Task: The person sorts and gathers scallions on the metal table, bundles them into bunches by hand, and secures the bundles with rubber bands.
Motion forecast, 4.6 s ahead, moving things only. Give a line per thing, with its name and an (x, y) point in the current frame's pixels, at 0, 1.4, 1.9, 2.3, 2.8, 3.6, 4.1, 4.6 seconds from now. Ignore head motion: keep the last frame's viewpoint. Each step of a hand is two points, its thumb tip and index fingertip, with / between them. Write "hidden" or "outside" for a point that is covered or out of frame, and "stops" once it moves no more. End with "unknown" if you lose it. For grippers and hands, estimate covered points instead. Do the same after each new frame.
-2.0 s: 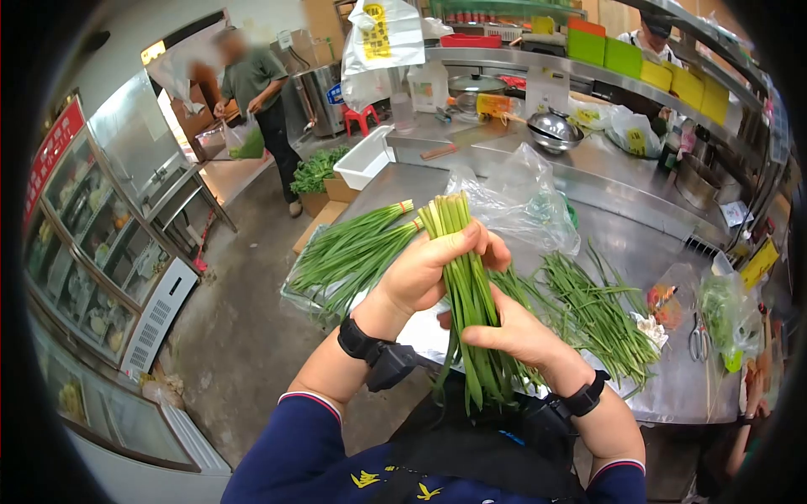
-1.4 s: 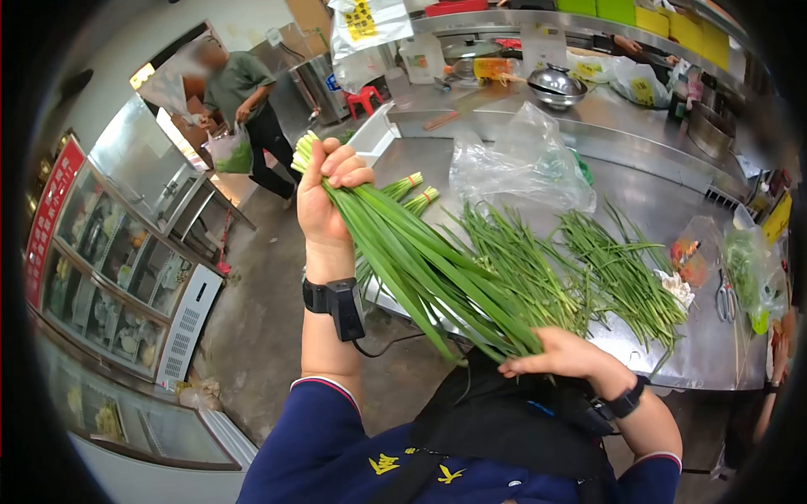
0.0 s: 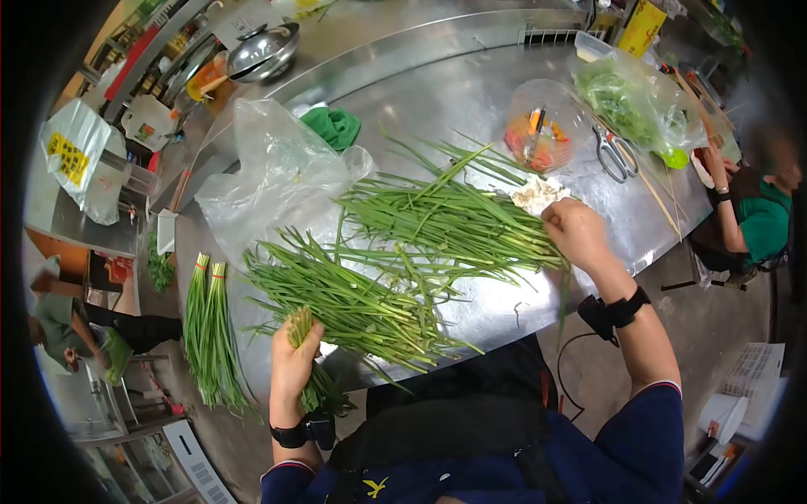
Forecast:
untied bunch of scallions: (311, 368) (300, 454) (296, 445) (295, 453) (302, 449) (303, 447) (289, 439) (226, 426)
single scallion stalk: (517, 217) (322, 433) (303, 413) (310, 435) (310, 426) (319, 435) (327, 429) (244, 409)
left hand: (320, 322)/(317, 327) (305, 423)/(312, 393) (298, 409)/(296, 397) (288, 419)/(295, 401) (295, 410)/(301, 397) (300, 411)/(295, 397) (264, 390)/(270, 383) (147, 376)/(153, 369)
right hand: (550, 225)/(551, 218) (297, 392)/(276, 333) (313, 339)/(288, 280) (291, 403)/(276, 367) (301, 365)/(293, 330) (287, 399)/(275, 361) (277, 407)/(295, 403) (408, 429)/(426, 434)

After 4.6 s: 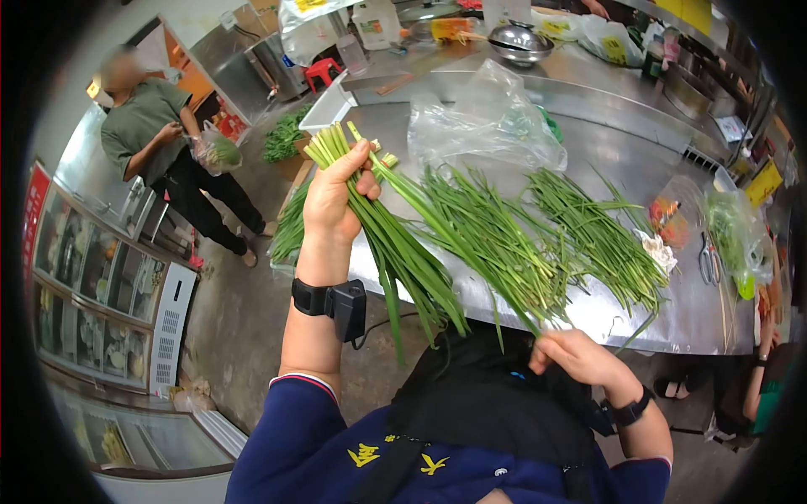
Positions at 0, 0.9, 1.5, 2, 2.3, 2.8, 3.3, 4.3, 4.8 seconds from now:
untied bunch of scallions: (385, 239) (490, 284) (504, 287) (510, 287) (513, 288) (512, 283) (515, 292) (429, 304) (505, 295)
single scallion stalk: (441, 229) (518, 280) (532, 279) (541, 285) (549, 287) (548, 290) (556, 301) hidden hidden
left hand: (360, 140)/(369, 143) (545, 227)/(541, 227) (559, 236)/(554, 233) (561, 237)/(560, 236) (565, 238)/(565, 240) (554, 223)/(551, 234) (557, 237)/(556, 233) (463, 272)/(454, 275) (536, 283)/(526, 287)
right hand: (541, 337)/(539, 358) (564, 214)/(570, 197) (574, 220)/(576, 194) (571, 222)/(570, 193) (569, 227)/(567, 207) (586, 205)/(584, 193) (564, 218)/(563, 203) (643, 278)/(646, 272) (685, 273)/(682, 268)

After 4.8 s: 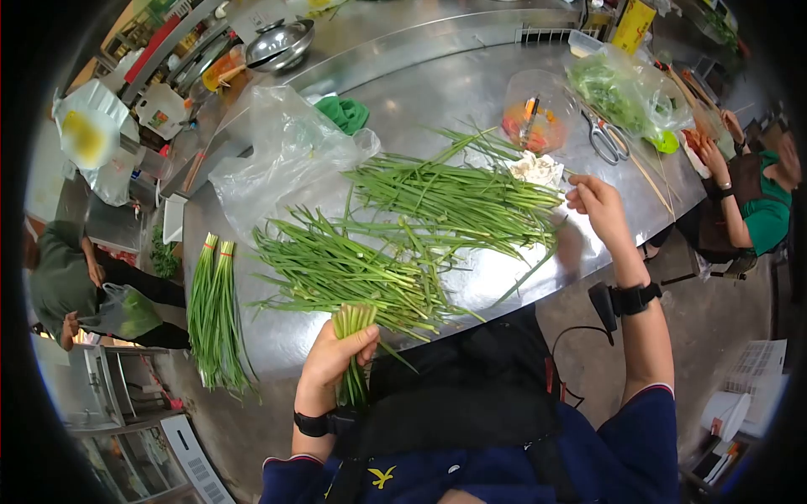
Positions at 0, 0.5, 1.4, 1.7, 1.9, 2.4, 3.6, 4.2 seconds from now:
untied bunch of scallions: (354, 359) (338, 363) (348, 379) (346, 386) (346, 387) (347, 377) (322, 398) (318, 389)
single scallion stalk: hidden hidden hidden hidden hidden (508, 205) (438, 172) (449, 86)
left hand: (379, 327)/(375, 334) (353, 326)/(349, 326) (362, 337)/(358, 338) (358, 347)/(354, 346) (356, 348)/(350, 346) (359, 341)/(353, 339) (330, 359)/(325, 358) (316, 347)/(315, 352)
right hand: (577, 184)/(570, 177) (520, 229)/(520, 215) (558, 245)/(558, 229) (549, 249)/(547, 245) (550, 234)/(545, 231) (549, 222)/(550, 217) (660, 23)/(644, 15) (540, 85)/(545, 75)

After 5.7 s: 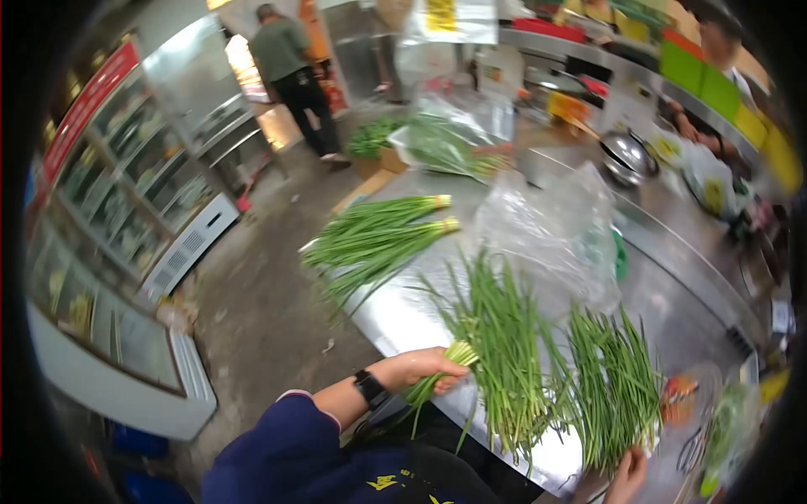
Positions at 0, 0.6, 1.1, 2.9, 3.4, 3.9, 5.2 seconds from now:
untied bunch of scallions: (435, 378) (433, 388) (431, 392) (408, 385) (411, 389) (405, 396) (416, 397)
left hand: (466, 369)/(456, 373) (466, 376)/(448, 384) (468, 380)/(450, 387) (448, 363)/(439, 369) (451, 363)/(441, 367) (444, 361)/(439, 369) (446, 358)/(437, 364)
right hand: (632, 450)/(634, 442) (587, 460)/(591, 454) (592, 466)/(597, 462) (590, 468)/(601, 467) (596, 463)/(603, 458) (597, 466)/(606, 462) (650, 450)/(652, 445)

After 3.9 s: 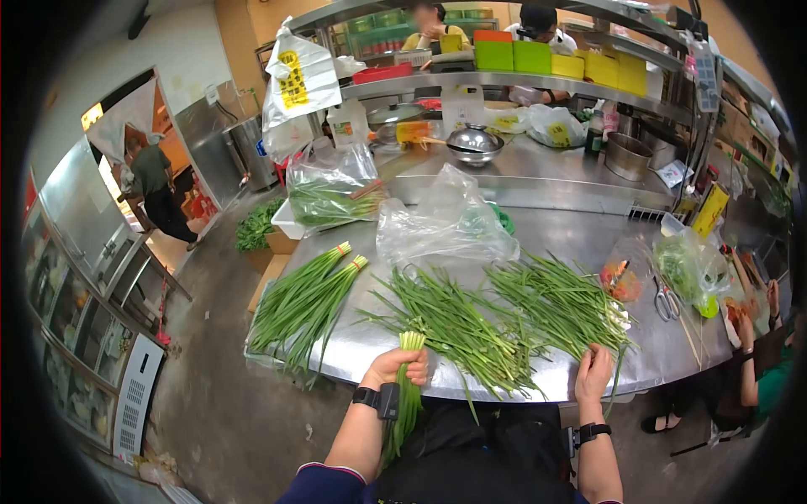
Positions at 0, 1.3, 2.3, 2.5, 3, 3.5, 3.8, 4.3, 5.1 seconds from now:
single scallion stalk: hidden hidden hidden (585, 295) (621, 274) (652, 239) (653, 225) (626, 221) (567, 221)
left hand: (417, 349)/(417, 358) (416, 347)/(413, 356) (414, 351)/(408, 360) (418, 350)/(416, 360) (418, 351)/(415, 358) (417, 351)/(416, 360) (414, 353)/(415, 361) (414, 347)/(408, 351) (406, 334)/(406, 335)
right hand: (589, 351)/(593, 345) (621, 317)/(619, 313) (601, 317)/(602, 316) (610, 312)/(612, 312) (667, 288)/(669, 280) (699, 242)/(699, 230) (701, 213)/(703, 195) (670, 208)/(670, 196) (638, 249)/(640, 242)

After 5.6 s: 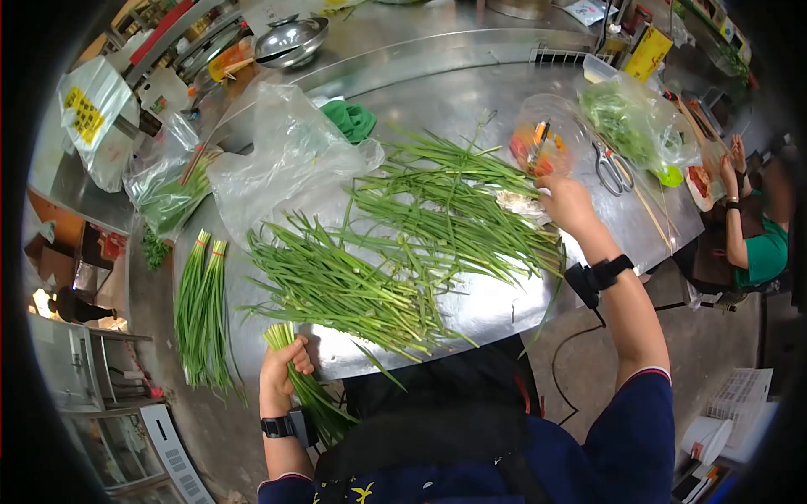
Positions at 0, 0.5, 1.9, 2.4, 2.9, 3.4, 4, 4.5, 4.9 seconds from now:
small handful of loose scallions: (467, 164) (484, 133) (481, 144) stops
crumpled white cloth: (521, 204) (521, 204) (521, 204) (516, 216) (545, 193) (609, 200) stops
single scallion stalk: hidden hidden hidden hidden hidden hidden (503, 205) (583, 164) (574, 179)
right hand: (545, 193)/(544, 183) (548, 151)/(537, 155) (547, 228)/(546, 217) (549, 254)/(536, 228) (580, 189)/(570, 178) (580, 220)/(579, 210) (555, 227)/(556, 218) (663, 184)/(657, 171) (656, 188)/(654, 174)

